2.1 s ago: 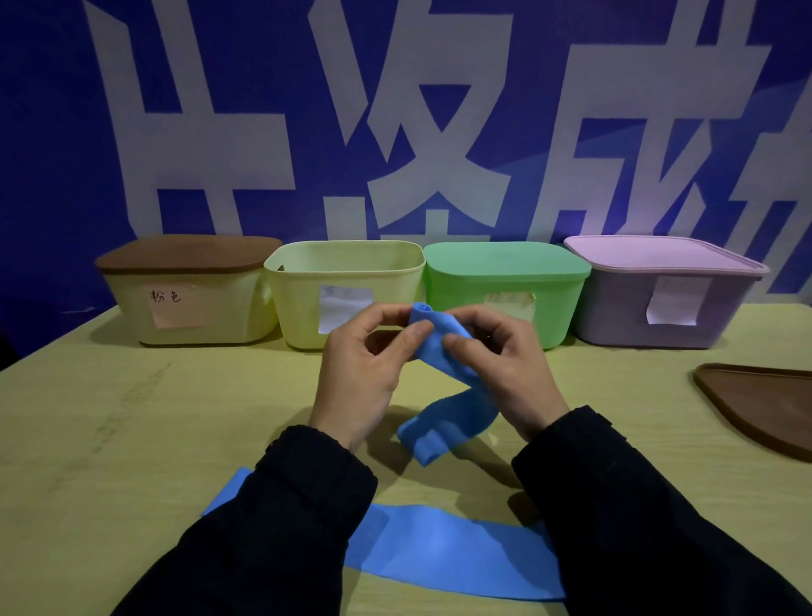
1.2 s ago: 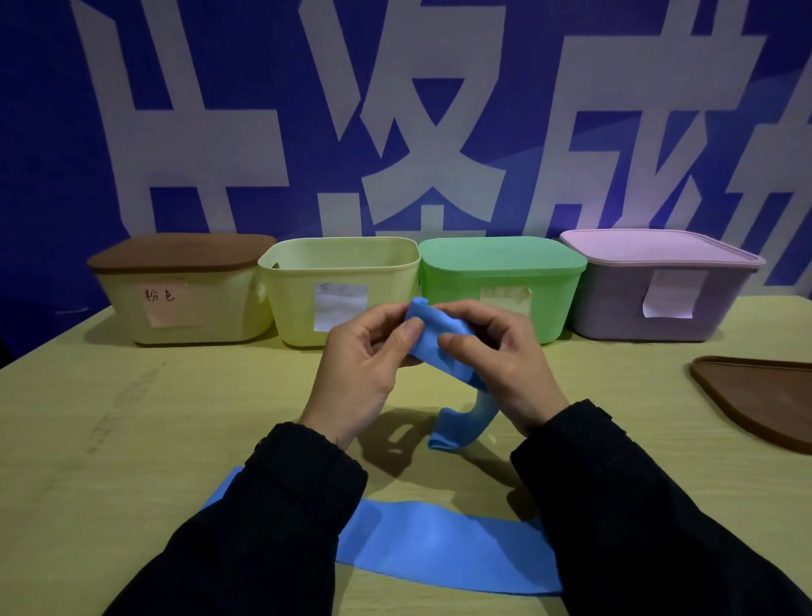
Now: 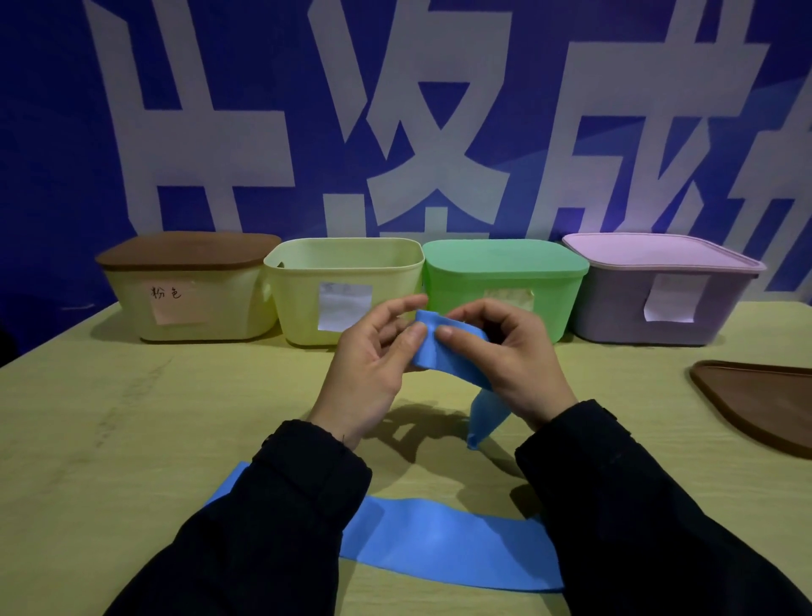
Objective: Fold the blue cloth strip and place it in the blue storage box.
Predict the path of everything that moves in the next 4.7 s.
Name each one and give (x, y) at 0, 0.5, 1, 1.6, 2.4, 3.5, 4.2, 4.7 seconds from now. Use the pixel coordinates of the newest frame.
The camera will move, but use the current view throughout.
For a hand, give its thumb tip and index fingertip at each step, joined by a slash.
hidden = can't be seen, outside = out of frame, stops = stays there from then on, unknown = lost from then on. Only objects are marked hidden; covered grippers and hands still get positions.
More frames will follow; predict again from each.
blue cloth strip: (453, 356) (451, 354) (453, 355) (447, 349) (444, 349) (442, 347) (440, 346) (442, 332)

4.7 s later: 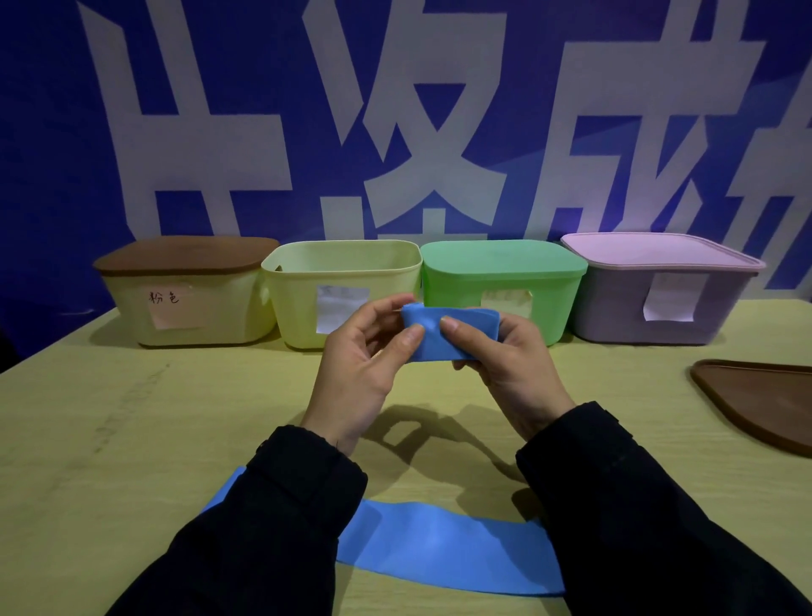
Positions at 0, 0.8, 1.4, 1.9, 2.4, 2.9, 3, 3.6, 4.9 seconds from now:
blue cloth strip: (439, 334) (438, 335) (435, 329) (433, 327) (426, 331) (428, 336) (427, 335) (421, 324) hidden
left hand: (416, 329)/(414, 299) (428, 334)/(418, 307) (414, 330)/(421, 304) (418, 324)/(425, 301) (427, 327)/(410, 312) (423, 330)/(424, 307) (420, 335)/(424, 311) (416, 328)/(423, 305) (328, 255)/(343, 255)
right hand: (439, 323)/(440, 338) (437, 328)/(432, 333) (431, 334)/(432, 327) (442, 320)/(446, 324) (437, 328)/(430, 330) (433, 332)/(441, 338) (427, 339)/(440, 343) (426, 343)/(445, 322) (360, 256)/(362, 256)

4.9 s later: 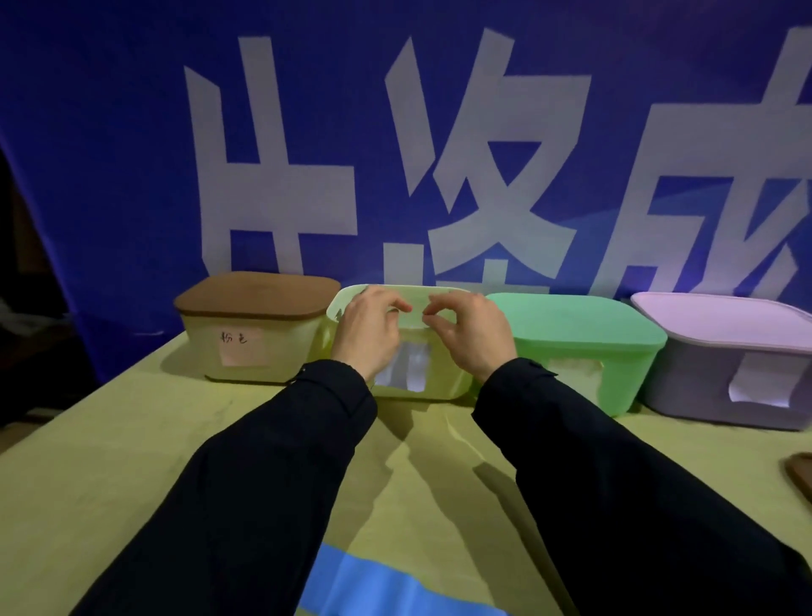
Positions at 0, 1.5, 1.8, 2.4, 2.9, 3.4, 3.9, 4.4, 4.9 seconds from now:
blue cloth strip: (374, 592) (435, 559) (485, 544) (456, 534) (456, 536) (455, 545) (459, 544) (460, 548) (477, 542)
left hand: (394, 311)/(408, 311) (418, 452)/(416, 405) (490, 399)/(499, 392) (475, 395)/(481, 397) (474, 405)/(479, 398) (485, 409)/(488, 408) (483, 410)/(486, 405) (489, 415)/(489, 410) (479, 405)/(475, 389)
right hand: (425, 314)/(427, 313) (399, 498)/(401, 501) (476, 430)/(472, 426) (487, 397)/(489, 412) (497, 408)/(505, 407) (502, 410)/(498, 414) (499, 411)/(503, 409) (494, 416)/(500, 410) (508, 402)/(511, 403)

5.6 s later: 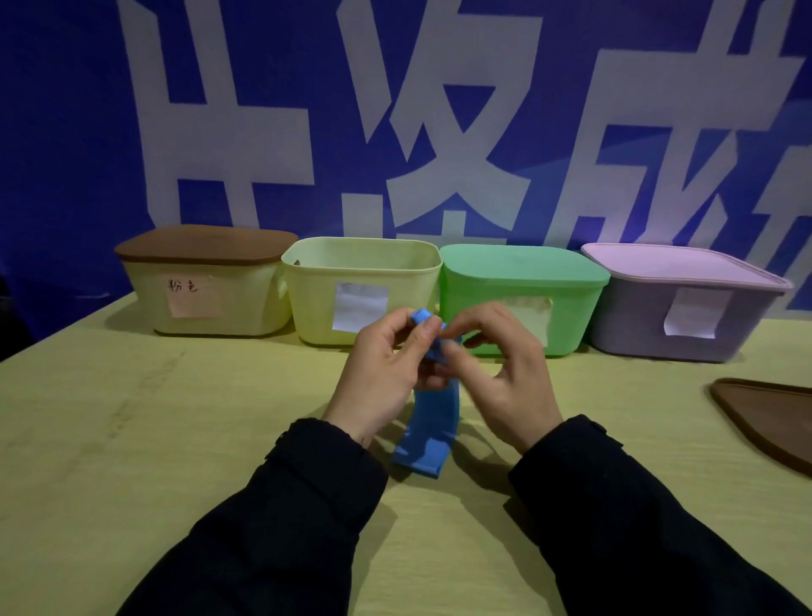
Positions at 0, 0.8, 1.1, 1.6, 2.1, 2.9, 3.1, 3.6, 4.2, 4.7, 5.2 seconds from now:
blue cloth strip: (435, 404) (486, 392) (493, 386) (477, 373) (473, 363) (469, 356) (467, 360) (468, 356) (474, 361) (472, 357) (475, 368)
left hand: (434, 320)/(444, 332) (458, 331)/(450, 312) (452, 328)/(451, 315) (440, 325)/(452, 313) (435, 320)/(449, 309) (444, 330)/(453, 307) (450, 334)/(452, 310) (451, 333)/(443, 311) (450, 334)/(452, 310) (440, 325)/(450, 309) (448, 332)/(456, 317)
right hand: (447, 341)/(447, 337) (462, 327)/(458, 335) (462, 332)/(455, 327) (461, 338)/(446, 327) (453, 324)/(462, 324) (460, 327)/(460, 317) (459, 326)/(458, 323) (462, 320)/(462, 322) (462, 326)/(449, 324) (456, 323)/(463, 317) (462, 329)/(443, 320)

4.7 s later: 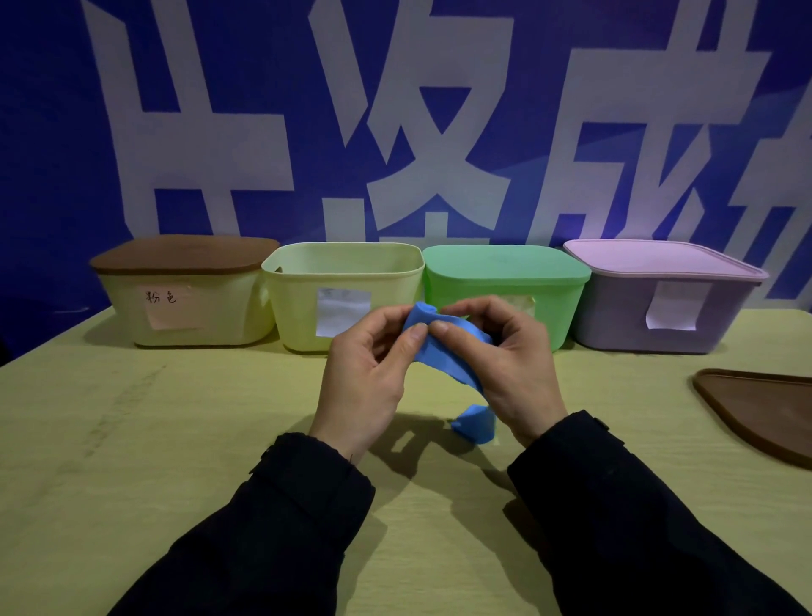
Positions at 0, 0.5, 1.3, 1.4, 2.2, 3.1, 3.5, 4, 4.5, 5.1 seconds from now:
blue cloth strip: (452, 359) (456, 370) (452, 369) (452, 370) (456, 373) (458, 375) (457, 379) (451, 369) (452, 364) (451, 360)
left hand: (419, 328)/(428, 311) (427, 335)/(435, 319) (424, 336)/(428, 313) (430, 337)/(432, 313) (421, 334)/(443, 323) (423, 329)/(435, 321) (416, 328)/(431, 315) (422, 328)/(419, 306) (422, 325)/(426, 309) (418, 331)/(421, 304)
right hand: (434, 325)/(441, 320) (440, 332)/(421, 323) (437, 332)/(429, 332) (439, 334)/(424, 331) (434, 333)/(434, 330) (426, 336)/(440, 340) (422, 352)/(428, 341) (430, 339)/(440, 315) (431, 335)/(436, 337) (443, 330)/(445, 334)

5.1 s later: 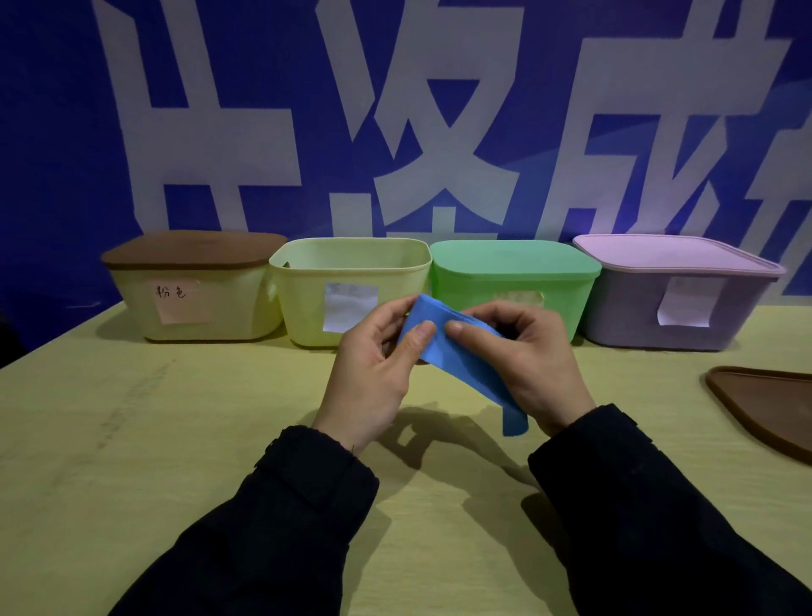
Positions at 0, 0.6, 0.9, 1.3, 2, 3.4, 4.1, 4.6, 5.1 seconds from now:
blue cloth strip: (458, 354) (462, 352) (460, 360) (455, 353) (452, 349) (449, 341) (447, 327) (446, 325) (444, 335)
left hand: (425, 325)/(428, 299) (424, 322)/(444, 308) (440, 325)/(434, 304) (424, 323)/(451, 321) (424, 321)/(437, 304) (435, 328)/(437, 307) (424, 315)/(421, 296) (422, 317)/(419, 295) (446, 333)/(439, 315)
right hand: (450, 325)/(452, 329) (449, 319)/(474, 316) (446, 326)/(455, 340) (444, 328)/(453, 330) (443, 328)/(454, 331) (452, 342)/(439, 330) (458, 325)/(463, 315) (460, 317)/(464, 314) (446, 334)/(443, 324)

